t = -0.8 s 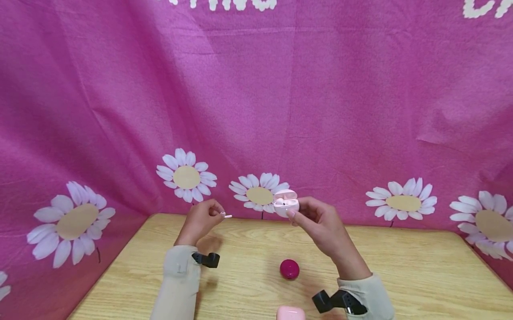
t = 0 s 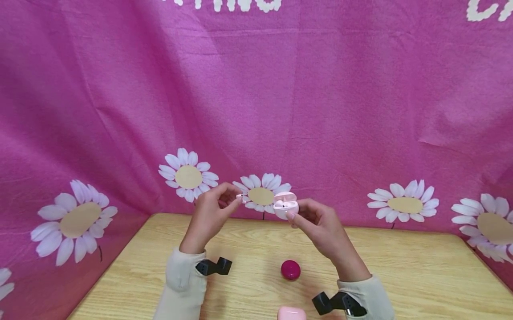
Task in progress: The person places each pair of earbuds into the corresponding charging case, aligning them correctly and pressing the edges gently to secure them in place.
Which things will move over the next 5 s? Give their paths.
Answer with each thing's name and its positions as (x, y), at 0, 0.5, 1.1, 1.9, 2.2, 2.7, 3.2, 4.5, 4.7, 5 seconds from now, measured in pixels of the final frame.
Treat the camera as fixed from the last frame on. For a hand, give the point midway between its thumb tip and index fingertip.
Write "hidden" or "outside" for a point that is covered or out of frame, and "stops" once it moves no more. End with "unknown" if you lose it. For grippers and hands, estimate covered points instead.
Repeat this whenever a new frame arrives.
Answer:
light pink round charging case: (285, 206) (283, 207) (278, 211) (277, 213) (277, 215) (277, 215) (279, 213) (303, 194) (302, 194) (299, 196)
light pink earbud: (241, 197) (254, 200) (266, 205) (269, 206) (272, 208) (273, 208) (277, 208) (298, 188) (296, 189) (293, 191)
left hand: (246, 196) (260, 198) (271, 203) (274, 205) (276, 206) (278, 206) (277, 205) (295, 190) stops
right hand: (290, 210) (289, 211) (283, 214) (278, 216) (276, 217) (276, 217) (279, 215) (309, 195) stops

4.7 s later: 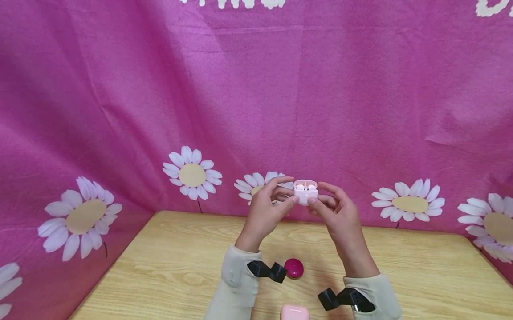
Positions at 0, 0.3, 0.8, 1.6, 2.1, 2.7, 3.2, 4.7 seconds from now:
light pink round charging case: (305, 193) (303, 194) (302, 194) (302, 195) (300, 200) (292, 215) (292, 227) (293, 242)
left hand: (297, 188) (295, 189) (296, 190) (296, 191) (295, 197) (289, 210) (289, 220) (290, 234)
right hand: (314, 190) (310, 191) (309, 191) (308, 192) (306, 196) (301, 211) (299, 221) (299, 235)

